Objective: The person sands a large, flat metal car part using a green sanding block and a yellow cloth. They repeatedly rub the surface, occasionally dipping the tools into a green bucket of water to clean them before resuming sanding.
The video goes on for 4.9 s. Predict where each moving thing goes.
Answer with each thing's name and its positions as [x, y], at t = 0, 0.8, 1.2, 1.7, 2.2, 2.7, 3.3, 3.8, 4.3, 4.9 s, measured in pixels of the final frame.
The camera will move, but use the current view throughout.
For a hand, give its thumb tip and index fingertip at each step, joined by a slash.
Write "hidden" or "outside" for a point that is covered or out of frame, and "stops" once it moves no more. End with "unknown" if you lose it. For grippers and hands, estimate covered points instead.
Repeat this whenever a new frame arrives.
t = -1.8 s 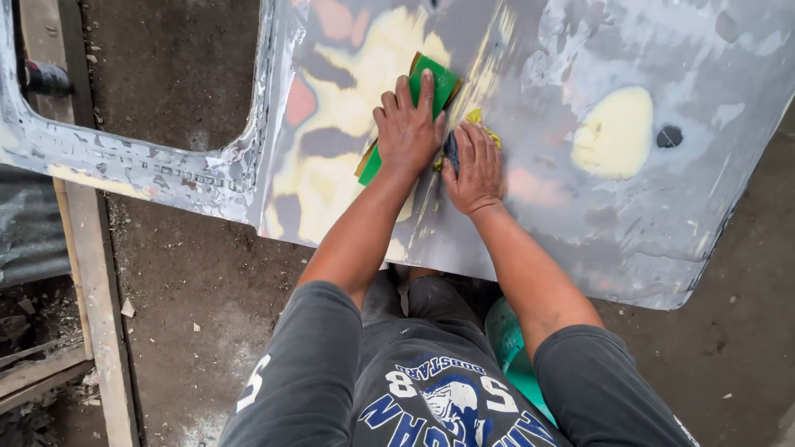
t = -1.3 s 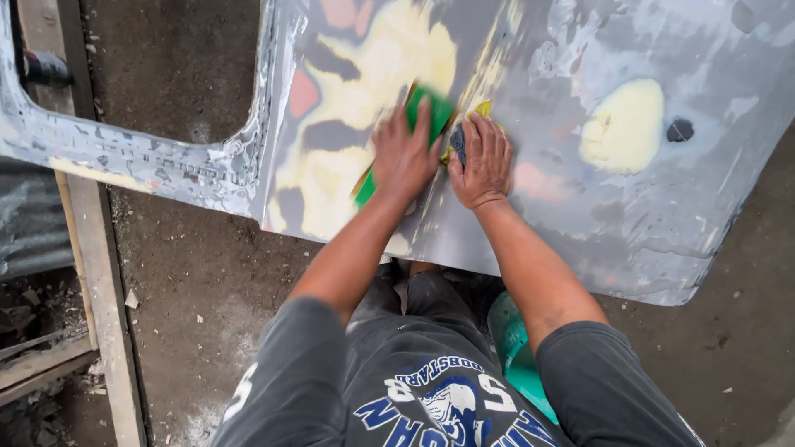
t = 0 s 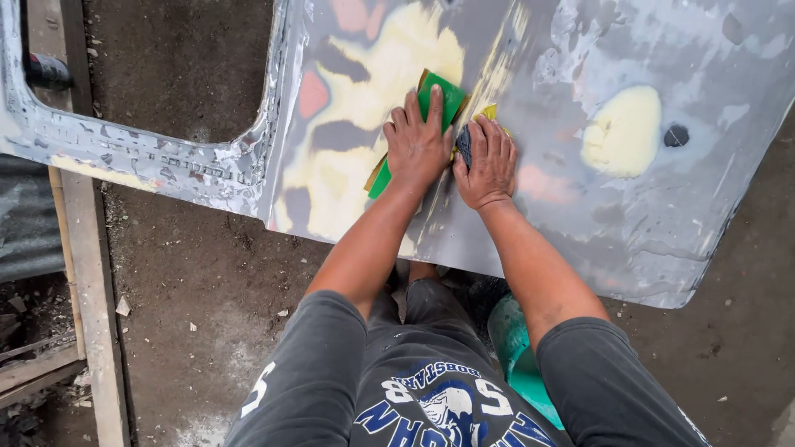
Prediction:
green sanding block: [415, 137] [394, 208] [415, 136] [411, 148] [393, 194] [380, 236] [382, 237] [391, 216] [411, 155] [406, 149]
left hand: [447, 137]/[432, 93] [429, 197]/[419, 154] [447, 139]/[432, 94] [442, 147]/[427, 106] [426, 191]/[414, 149] [416, 223]/[405, 183] [415, 226]/[405, 186] [426, 204]/[414, 162] [445, 154]/[435, 108] [437, 148]/[424, 104]

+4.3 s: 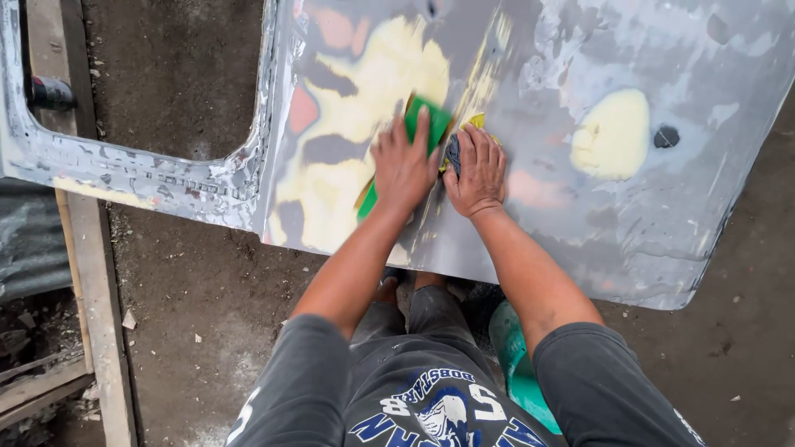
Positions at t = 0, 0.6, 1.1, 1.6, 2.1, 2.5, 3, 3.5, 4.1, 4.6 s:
green sanding block: [402, 160] [397, 154] [392, 136] [382, 163] [370, 215] [377, 200] [393, 140] [388, 141] [405, 147] [396, 186]
left hand: [437, 158]/[424, 113] [429, 152]/[413, 109] [421, 133]/[405, 88] [412, 163]/[396, 122] [401, 205]/[386, 167] [408, 193]/[393, 151] [423, 142]/[407, 97] [416, 138]/[400, 95] [437, 148]/[424, 104] [430, 185]/[420, 143]

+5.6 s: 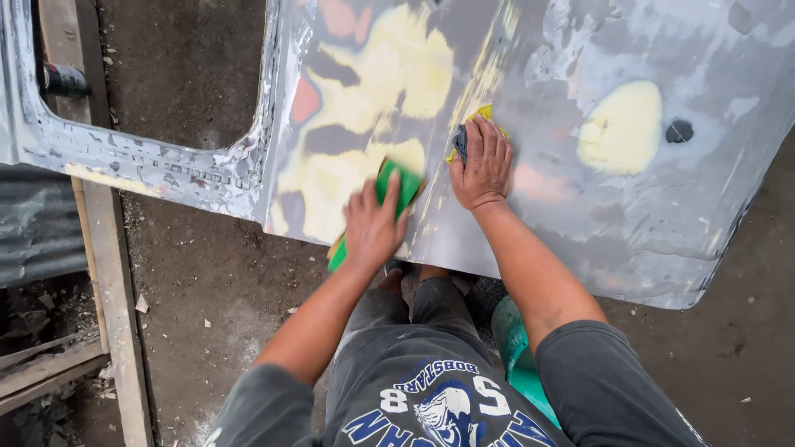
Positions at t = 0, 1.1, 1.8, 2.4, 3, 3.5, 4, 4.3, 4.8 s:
green sanding block: [375, 216] [380, 124] [374, 167] [368, 156] [350, 142] [357, 125] [354, 181] [363, 177] [388, 122]
left hand: [406, 208]/[395, 166] [412, 127]/[395, 79] [406, 164]/[390, 120] [399, 156]/[382, 112] [381, 138]/[358, 94] [387, 123]/[367, 78] [387, 178]/[370, 137] [394, 175]/[378, 133] [421, 123]/[403, 76]

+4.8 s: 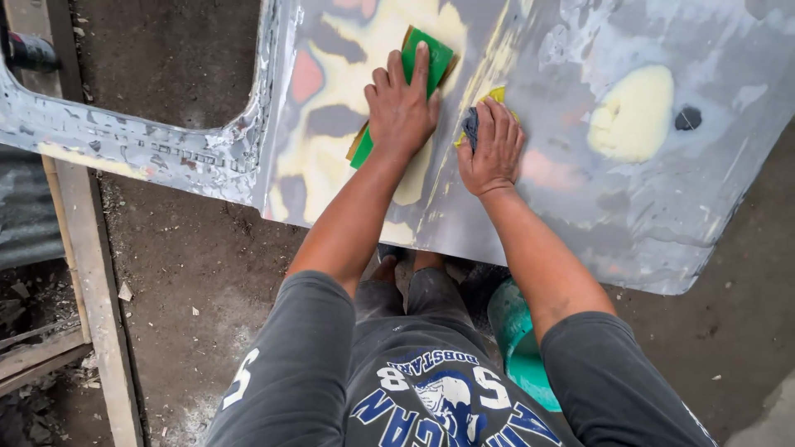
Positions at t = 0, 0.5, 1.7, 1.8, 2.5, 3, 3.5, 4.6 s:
green sanding block: [401, 99] [401, 127] [398, 169] [420, 120] [427, 102] [391, 133] [367, 221] [378, 200]
left hand: [435, 101]/[419, 50] [435, 132]/[424, 83] [434, 169]/[427, 123] [451, 126]/[444, 76] [459, 109]/[452, 56] [424, 140]/[413, 92] [400, 216]/[390, 175] [413, 202]/[409, 156]

